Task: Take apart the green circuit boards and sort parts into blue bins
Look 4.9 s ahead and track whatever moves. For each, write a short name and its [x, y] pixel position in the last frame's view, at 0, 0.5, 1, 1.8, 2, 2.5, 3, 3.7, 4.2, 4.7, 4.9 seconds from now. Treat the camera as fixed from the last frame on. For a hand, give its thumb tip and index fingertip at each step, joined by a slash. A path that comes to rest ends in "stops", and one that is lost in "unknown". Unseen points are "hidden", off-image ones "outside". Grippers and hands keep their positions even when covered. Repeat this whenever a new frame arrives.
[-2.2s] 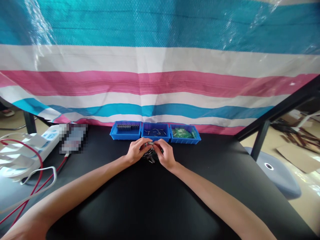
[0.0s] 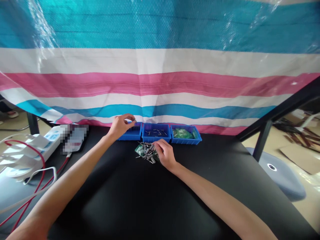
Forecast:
small silver metal cylinder: hidden hidden hidden hidden [145, 145] [153, 144] stops
left hand: [136, 121]/[135, 120] [132, 128]/[132, 127] [137, 128]/[134, 128] [137, 152]/[136, 155] [143, 146]/[142, 148] [150, 144]/[150, 144] [146, 143]/[149, 141] [147, 144]/[152, 139] [147, 143]/[149, 139] [150, 145]/[150, 144] [149, 146]/[150, 145]
right hand: [156, 144]/[152, 146] [156, 144]/[151, 146] [155, 145]/[151, 147] [154, 147]/[150, 147] [153, 148]/[149, 147] [156, 143]/[155, 148] [155, 144]/[156, 152] [154, 144]/[155, 151] [155, 145]/[153, 146] stops

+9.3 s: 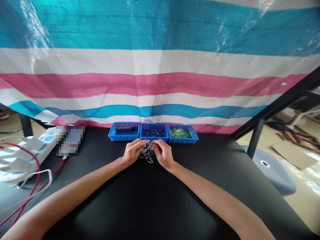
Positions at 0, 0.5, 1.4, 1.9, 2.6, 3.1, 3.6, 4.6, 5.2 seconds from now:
green circuit board: hidden hidden hidden hidden [155, 158] [155, 158] [149, 149] [137, 132] [142, 135]
left hand: [144, 145]/[149, 141] [146, 145]/[146, 142] [145, 145]/[145, 140] [146, 145]/[146, 141] [141, 142]/[144, 141] [141, 142]/[144, 141] [142, 142]/[144, 141] [135, 137]/[134, 140] [139, 139]/[137, 142]
right hand: [154, 145]/[151, 145] [151, 148]/[149, 150] [152, 147]/[149, 145] [152, 148]/[150, 150] [155, 144]/[150, 139] [153, 149]/[149, 144] [158, 159]/[160, 155] [155, 151]/[148, 142] [155, 149]/[153, 138]

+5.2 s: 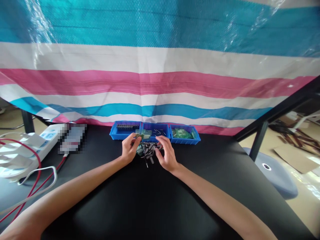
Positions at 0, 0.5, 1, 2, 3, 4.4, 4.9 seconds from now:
green circuit board: [144, 135] [151, 144] stops
left hand: [140, 139]/[139, 142] [148, 145]/[148, 143] [149, 146]/[146, 151] [151, 147]/[149, 147] [148, 146]/[146, 149] [149, 145]/[147, 141] [148, 145]/[147, 142]
right hand: [156, 149]/[155, 138] [155, 147]/[154, 148] [156, 147]/[154, 143] [157, 146]/[155, 146] [156, 147]/[153, 145] [156, 145]/[156, 148] [156, 146]/[155, 143]

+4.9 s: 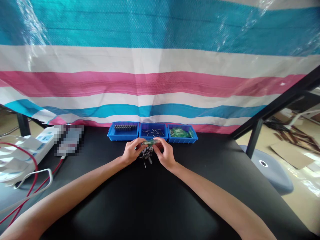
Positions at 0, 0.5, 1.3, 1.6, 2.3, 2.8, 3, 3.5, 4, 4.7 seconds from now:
green circuit board: [150, 142] [152, 144] [149, 144] [147, 146] [149, 143] [147, 145] [150, 142] [150, 145] [165, 128] [172, 130]
left hand: [147, 146]/[146, 143] [149, 146]/[148, 142] [146, 147]/[146, 146] [144, 145]/[143, 137] [147, 145]/[143, 148] [147, 147]/[147, 142] [147, 146]/[147, 144] [145, 144]/[147, 142] [143, 142]/[144, 138] [143, 142]/[143, 139]
right hand: [154, 146]/[153, 143] [154, 146]/[153, 145] [154, 147]/[153, 142] [152, 147]/[152, 150] [155, 147]/[153, 147] [154, 146]/[153, 147] [156, 145]/[155, 145] [151, 149]/[151, 150] [168, 128]/[168, 132] [166, 137]/[165, 138]

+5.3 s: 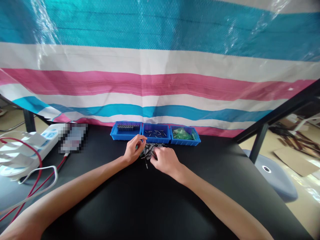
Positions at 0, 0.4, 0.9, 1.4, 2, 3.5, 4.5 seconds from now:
small silver metal cylinder: hidden [151, 146] [141, 134] [142, 135] [142, 136] [143, 135] [145, 138]
left hand: [146, 142]/[148, 140] [151, 147]/[152, 143] [140, 135]/[138, 133] [141, 136]/[140, 134] [142, 137]/[140, 134] [142, 137]/[141, 134] [142, 139]/[144, 137]
right hand: [153, 156]/[155, 156] [153, 148]/[154, 148] [154, 153]/[149, 142] [154, 154]/[147, 143] [155, 154]/[145, 144] [157, 154]/[146, 148] [159, 152]/[149, 145]

